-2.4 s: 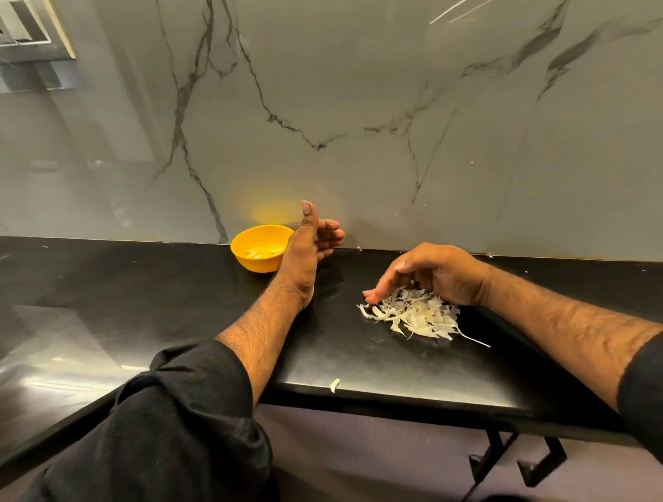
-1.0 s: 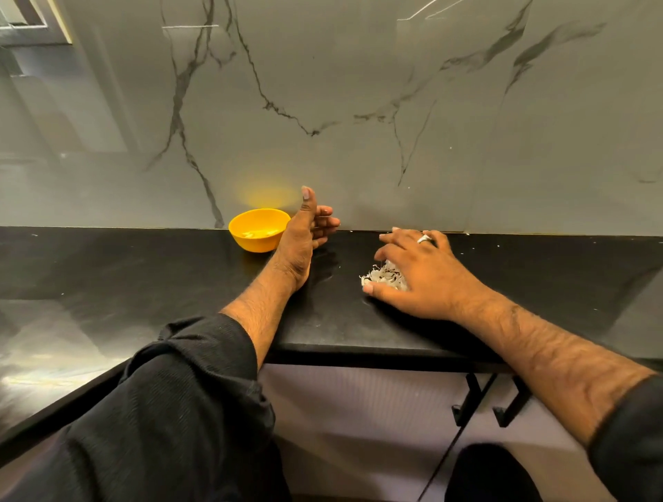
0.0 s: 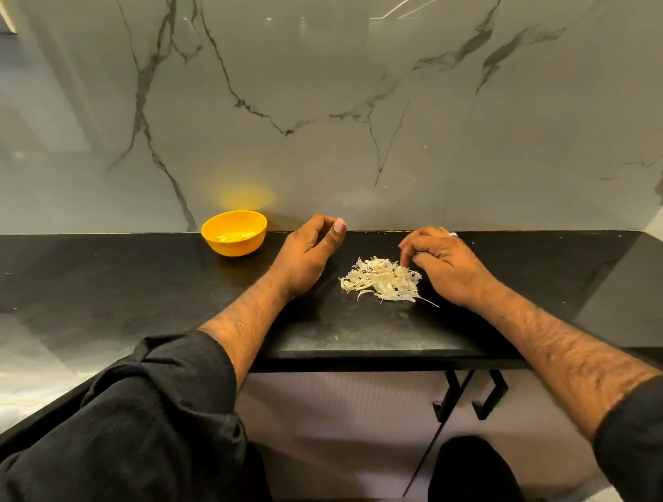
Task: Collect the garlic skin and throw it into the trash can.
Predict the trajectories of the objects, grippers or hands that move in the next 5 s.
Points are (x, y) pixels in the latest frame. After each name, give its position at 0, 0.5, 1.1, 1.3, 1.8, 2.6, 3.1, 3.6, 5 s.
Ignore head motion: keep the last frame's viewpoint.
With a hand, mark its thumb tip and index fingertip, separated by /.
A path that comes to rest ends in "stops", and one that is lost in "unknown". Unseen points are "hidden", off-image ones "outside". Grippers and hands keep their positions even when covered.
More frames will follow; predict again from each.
pile of white garlic skins: (381, 279) (381, 279) (381, 279) (381, 279) (360, 279) (380, 275) (369, 274) (358, 270) (372, 274)
left hand: (343, 217)/(344, 230) (322, 200)/(335, 221) (312, 198)/(330, 219) (310, 198)/(329, 219) (296, 193)/(320, 214) (280, 188)/(308, 210) (289, 190)/(314, 211) stops
right hand: (413, 252)/(399, 264) (407, 240)/(433, 233) (412, 244)/(427, 234) (402, 251)/(394, 239) (347, 308)/(366, 236) (358, 269)/(351, 266) (349, 307)/(345, 234) (339, 277)/(326, 269) (429, 245)/(443, 234)

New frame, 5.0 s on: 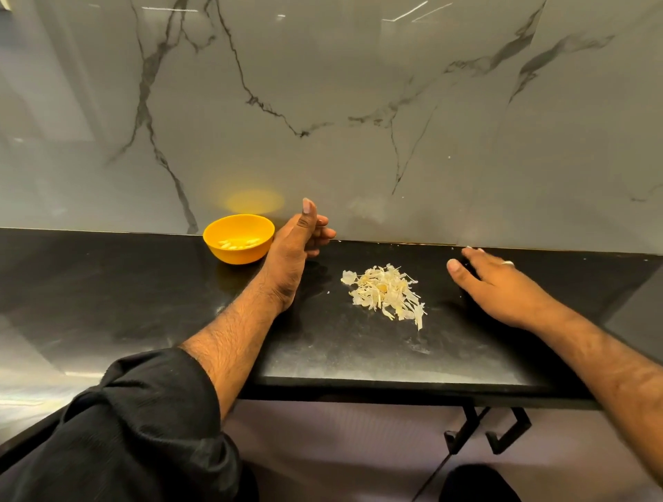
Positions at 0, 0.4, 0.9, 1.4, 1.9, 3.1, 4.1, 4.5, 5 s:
pile of white garlic skins: (385, 292) (385, 292) (385, 292) (385, 292) (385, 292) (385, 292) (350, 286) (360, 278) (424, 261)
left hand: (305, 199)/(328, 222) (305, 199)/(326, 222) (307, 199)/(326, 222) (305, 199)/(326, 220) (301, 198)/(322, 218) (295, 197)/(320, 216) (293, 194)/(324, 221) (304, 199)/(328, 225) (345, 200)/(365, 227)
right hand: (450, 264)/(461, 250) (458, 247)/(435, 248) (412, 247)/(388, 250) (402, 246)/(382, 252) (364, 228)/(344, 247) (414, 261)/(396, 251) (331, 295)/(340, 288) (337, 281)/(373, 301) (419, 237)/(437, 269)

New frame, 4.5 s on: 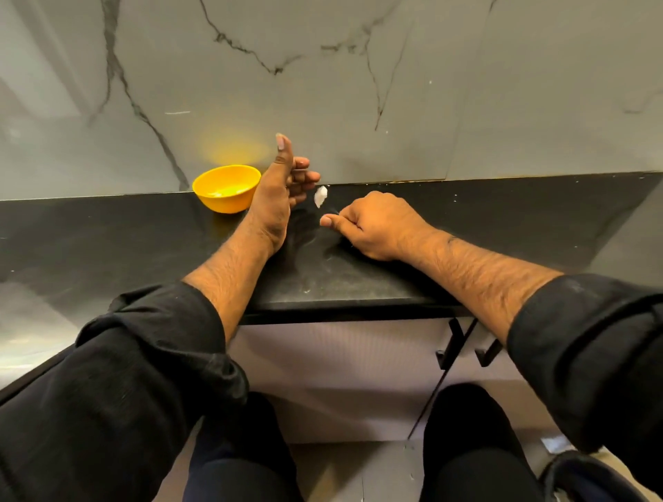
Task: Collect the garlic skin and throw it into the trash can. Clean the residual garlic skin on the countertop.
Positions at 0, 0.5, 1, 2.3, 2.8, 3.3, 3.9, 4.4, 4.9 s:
pile of white garlic skins: (347, 215) (409, 193) outside outside (583, 500) outside stops
left hand: (281, 136)/(311, 165) (319, 130)/(346, 162) (649, 156)/(641, 199) (660, 415)/(608, 423) (652, 406)/(603, 419) (662, 412)/(598, 417) outside/(612, 408) (628, 371)/(595, 392) (662, 327)/(594, 350)
right hand: (323, 217)/(360, 236) (401, 168)/(418, 196) outside (610, 492)/outside (599, 493)/(589, 491) outside (596, 485)/(600, 486) outside/(662, 489) outside

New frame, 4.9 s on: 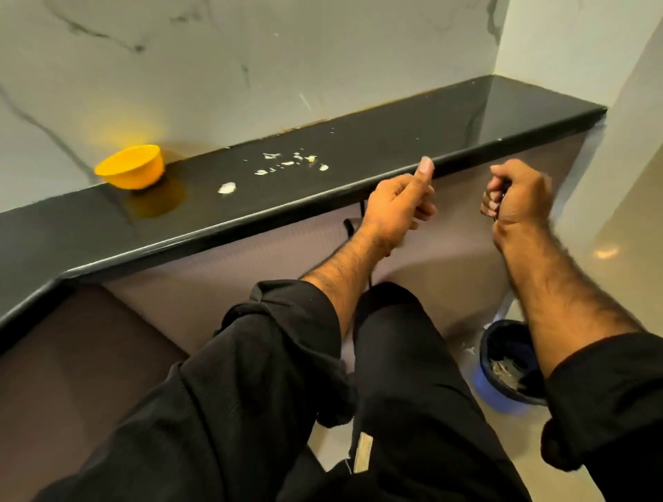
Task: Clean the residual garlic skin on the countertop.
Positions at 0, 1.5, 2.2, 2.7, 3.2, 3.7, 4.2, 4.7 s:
small garlic skin scraps: (285, 164) (285, 164) (285, 164) (245, 182) (226, 181) (209, 169) (226, 144) (226, 144)
left hand: (435, 156)/(431, 202) (147, 110)/(190, 142) (144, 110)/(189, 139) (142, 107)/(188, 136) (139, 110)/(187, 137) (135, 109)/(185, 138) (140, 109)/(185, 138) (148, 107)/(191, 135)
right hand: (491, 173)/(494, 190) (273, 142)/(300, 140) (320, 139)/(325, 138) (258, 171)/(253, 175) (241, 178)/(234, 176) (198, 195)/(206, 183) (276, 126)/(273, 128) (250, 155)/(284, 146)

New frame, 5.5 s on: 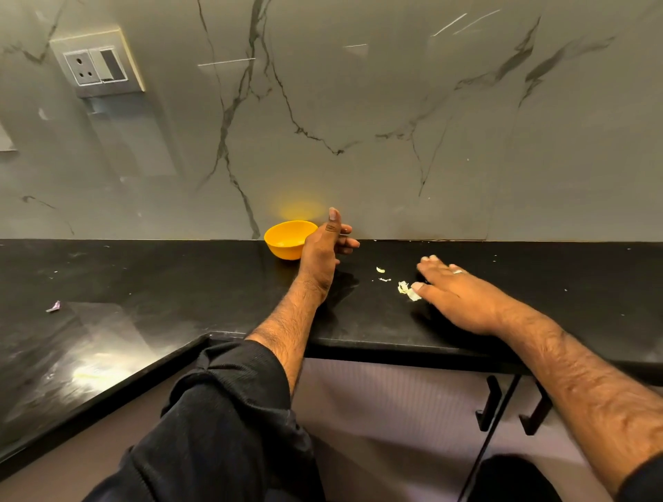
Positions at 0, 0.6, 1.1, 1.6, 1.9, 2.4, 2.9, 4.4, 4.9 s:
small garlic skin scraps: (408, 291) (408, 291) (408, 291) (408, 291) (408, 295) (408, 295) (404, 295) (424, 300) (404, 299)
left hand: (331, 210)/(352, 232) (333, 212)/(353, 232) (338, 210)/(357, 233) (332, 211)/(354, 233) (336, 211)/(356, 233) (337, 211)/(356, 234) (342, 213)/(359, 236) stops
right hand: (417, 284)/(418, 262) (402, 284)/(384, 292) (470, 281)/(453, 272) (444, 270)/(419, 262) (428, 288)/(406, 280) (410, 281)/(393, 284) (395, 298)/(381, 294) (407, 286)/(411, 277) (405, 293)/(376, 297)

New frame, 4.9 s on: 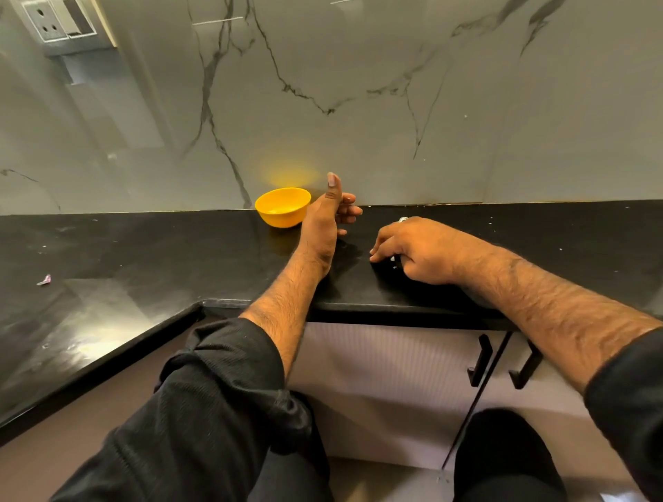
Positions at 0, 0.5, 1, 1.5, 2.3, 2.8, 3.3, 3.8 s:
small garlic skin scraps: (397, 261) (415, 263) (405, 265) (467, 270) (611, 318) (641, 437) outside outside
left hand: (331, 176)/(356, 202) (340, 173)/(368, 203) (349, 179)/(376, 208) (379, 186)/(402, 217) (623, 221)/(623, 260) outside outside outside
right hand: (399, 257)/(370, 262) (411, 250)/(388, 243) (424, 272)/(393, 266) (493, 285)/(452, 272) (650, 331)/(611, 320) outside outside outside

